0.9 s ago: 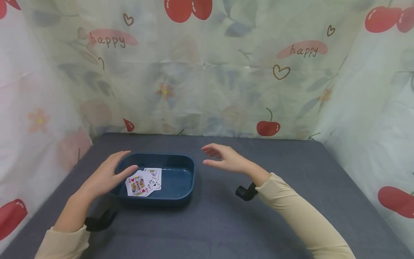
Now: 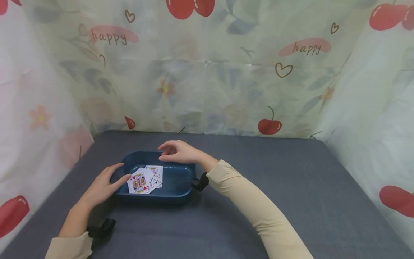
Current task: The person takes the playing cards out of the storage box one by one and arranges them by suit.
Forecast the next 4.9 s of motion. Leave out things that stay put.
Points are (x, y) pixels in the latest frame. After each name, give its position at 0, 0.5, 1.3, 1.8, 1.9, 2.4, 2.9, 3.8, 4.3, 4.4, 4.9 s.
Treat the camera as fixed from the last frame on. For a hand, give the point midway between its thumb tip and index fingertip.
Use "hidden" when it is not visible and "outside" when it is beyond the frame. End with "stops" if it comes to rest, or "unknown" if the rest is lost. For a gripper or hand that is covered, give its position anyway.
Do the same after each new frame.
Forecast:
king of hearts card: (140, 183) (140, 183) (140, 182) (141, 183) (142, 182) (145, 176) (158, 160) (210, 146) (212, 151) stops
right hand: (162, 154) (146, 163) (147, 174) (151, 176) (151, 176) (152, 164) (163, 147) (215, 139) (217, 145) stops

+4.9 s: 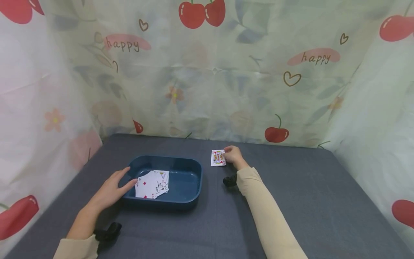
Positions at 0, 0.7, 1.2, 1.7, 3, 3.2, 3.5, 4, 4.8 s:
two of diamonds card: (145, 189) (145, 189) (145, 189) (145, 189) (149, 180) (154, 171) (170, 160) (203, 154) (238, 157)
right hand: (223, 151) (190, 148) (155, 165) (147, 173) (158, 172) (161, 163) (176, 149) (206, 148) (240, 152)

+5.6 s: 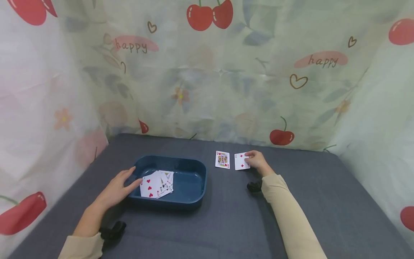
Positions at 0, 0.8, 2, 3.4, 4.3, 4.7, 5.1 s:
three of hearts card: (149, 187) (149, 187) (149, 187) (149, 187) (151, 188) (152, 188) (157, 179)
right hand: (242, 156) (244, 155) (225, 149) (152, 173) (155, 182) (158, 181) (161, 166)

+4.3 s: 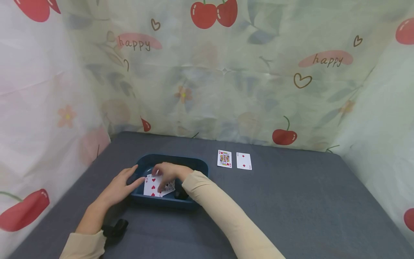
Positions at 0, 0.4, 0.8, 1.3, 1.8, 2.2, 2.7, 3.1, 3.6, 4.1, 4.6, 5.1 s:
three of hearts card: (153, 186) (155, 186) (159, 178) (180, 161) (200, 157) (213, 158) (227, 167) (226, 176) stops
right hand: (157, 180) (160, 179) (163, 164) (182, 149) (203, 146) (216, 148) (229, 158) (228, 166) (228, 168) (227, 165) (202, 160) (174, 162)

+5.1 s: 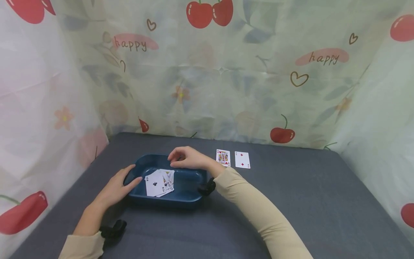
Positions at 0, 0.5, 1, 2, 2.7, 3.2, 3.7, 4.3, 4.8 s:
ace of clubs card: (155, 183) (155, 183) (155, 183) (156, 186) (168, 168) (193, 159) (217, 159) (240, 157) (258, 156)
right hand: (172, 162) (162, 168) (160, 173) (164, 179) (176, 158) (198, 147) (219, 146) (243, 149) (261, 151)

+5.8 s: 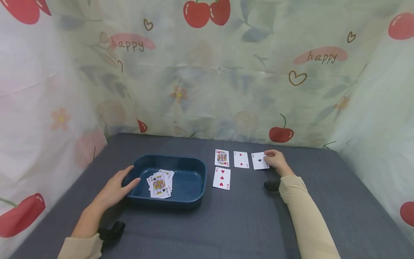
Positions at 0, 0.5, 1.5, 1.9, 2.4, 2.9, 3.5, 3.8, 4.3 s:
right hand: (263, 155) (263, 154) (219, 148) (197, 152) (173, 158) (160, 165) (160, 172) (160, 177) (161, 178)

